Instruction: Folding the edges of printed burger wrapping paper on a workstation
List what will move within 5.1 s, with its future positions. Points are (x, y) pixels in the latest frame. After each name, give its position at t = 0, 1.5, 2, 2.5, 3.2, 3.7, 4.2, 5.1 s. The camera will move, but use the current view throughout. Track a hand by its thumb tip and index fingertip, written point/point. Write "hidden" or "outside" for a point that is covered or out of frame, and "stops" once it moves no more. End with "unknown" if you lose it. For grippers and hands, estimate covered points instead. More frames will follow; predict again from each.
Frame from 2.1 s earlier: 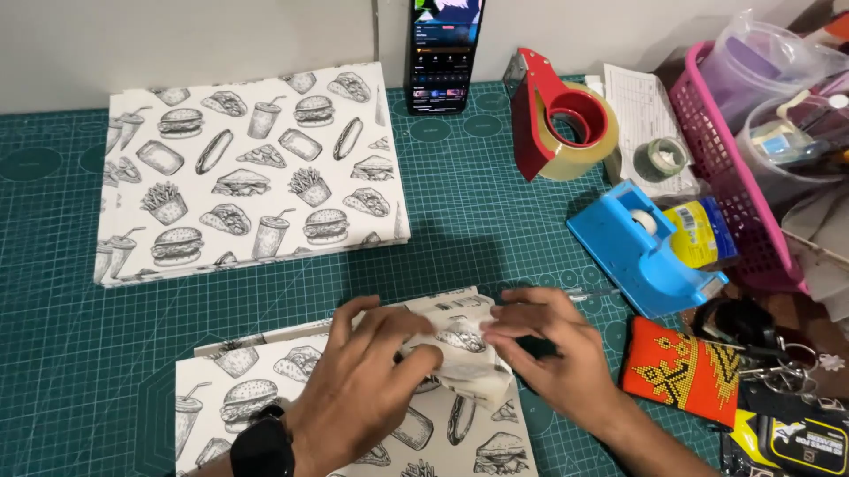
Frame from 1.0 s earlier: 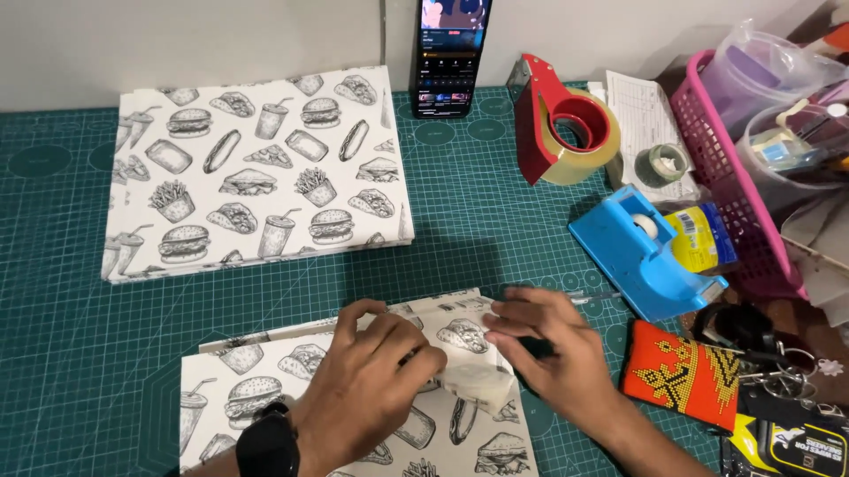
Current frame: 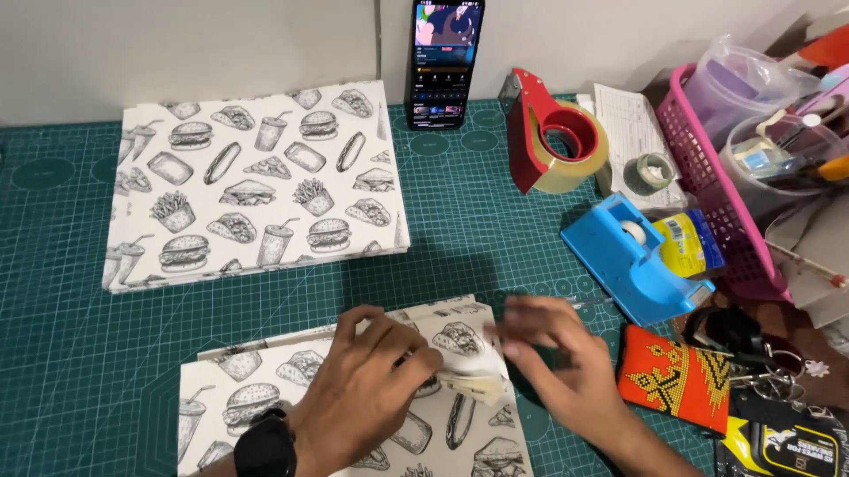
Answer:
right hand: (505, 352)/(502, 330) (489, 353)/(493, 321) (497, 348)/(498, 317) (499, 361)/(502, 339) (500, 371)/(501, 351) (487, 355)/(493, 324) (487, 350)/(488, 324) (489, 357)/(491, 333)

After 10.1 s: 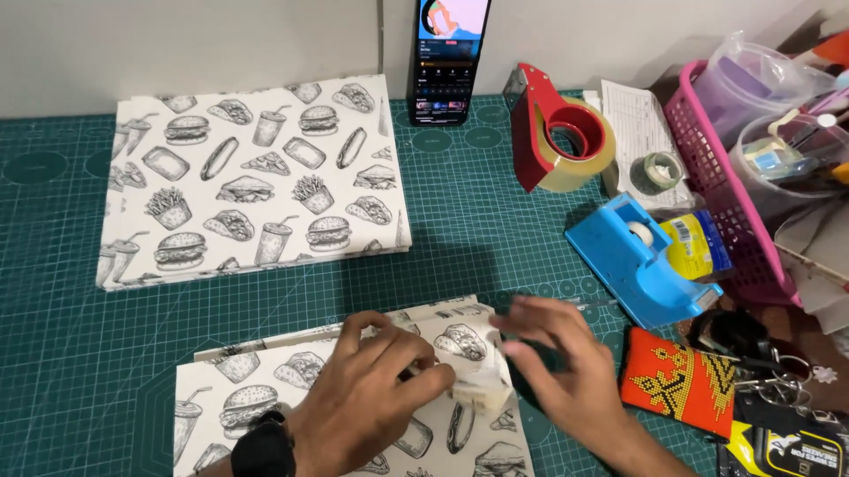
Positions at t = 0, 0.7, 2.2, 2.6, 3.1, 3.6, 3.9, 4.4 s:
left hand: (409, 371)/(447, 373) (404, 370)/(443, 369) (413, 368)/(433, 380) (417, 371)/(438, 366) (406, 377)/(435, 370) (412, 371)/(442, 346) (411, 374)/(426, 380) (426, 382)/(442, 362)
right hand: (504, 356)/(502, 328) (495, 355)/(503, 316) (486, 358)/(494, 324) (505, 364)/(507, 339) (502, 372)/(501, 351) (494, 353)/(492, 323) (487, 358)/(493, 327) (490, 437)/(523, 384)

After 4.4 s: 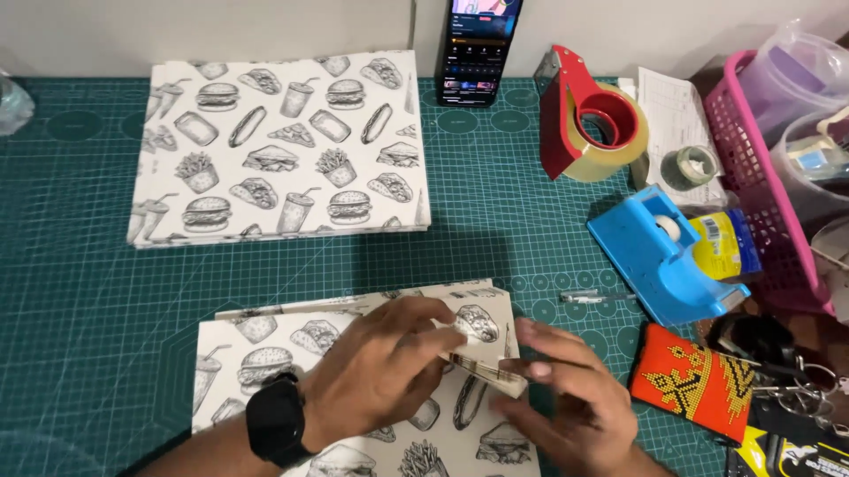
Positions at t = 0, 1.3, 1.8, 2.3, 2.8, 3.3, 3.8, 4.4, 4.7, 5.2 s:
bundle of burger-print wrapping sheets: (365, 407) (26, 411) (34, 418) (14, 425) (97, 380) stops
left hand: (438, 356)/(456, 337) outside (14, 307)/(13, 306) (19, 300)/outside (460, 360)/(461, 336) (441, 332)/(451, 350) (432, 341)/(454, 347) (435, 344)/(465, 346) (437, 346)/(460, 350) (438, 345)/(459, 352)
right hand: (498, 414)/(536, 364) (563, 361)/(550, 322) unknown

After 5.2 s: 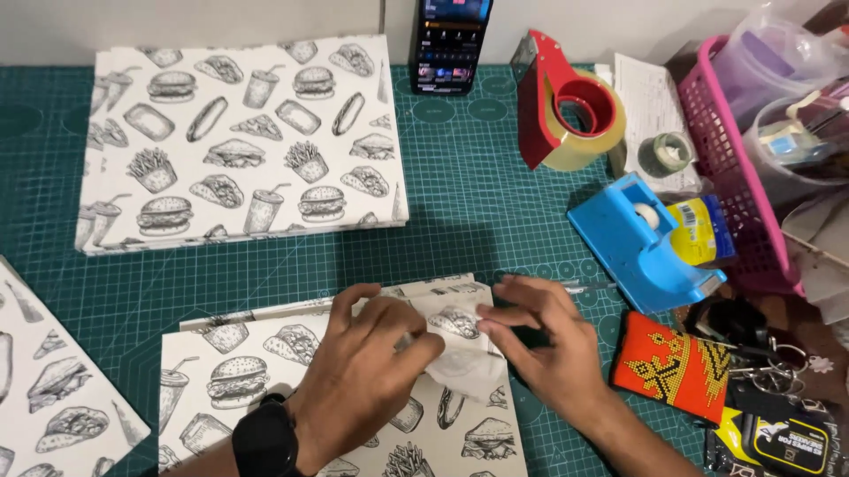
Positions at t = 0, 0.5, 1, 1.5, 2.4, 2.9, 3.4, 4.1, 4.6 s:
left hand: (408, 341)/(429, 347) (406, 339)/(429, 346) (401, 339)/(431, 341) (401, 340)/(434, 340) (405, 344)/(440, 335) (400, 338)/(435, 330) (406, 345)/(440, 338) stops

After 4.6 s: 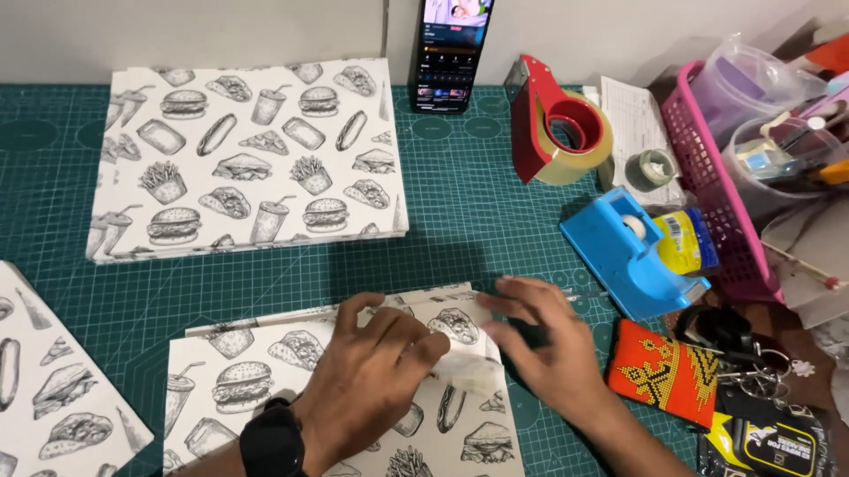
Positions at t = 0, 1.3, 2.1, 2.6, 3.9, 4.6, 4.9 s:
stack of burger-print wrapping sheets: (341, 411) (337, 409) (335, 407) (335, 405) (344, 393) (341, 398) (340, 403)
right hand: (489, 332)/(495, 294) (483, 334)/(492, 295) (481, 336)/(492, 306) (474, 338)/(483, 304) (482, 335)/(490, 298) (481, 334)/(488, 307) (498, 332)/(497, 313)

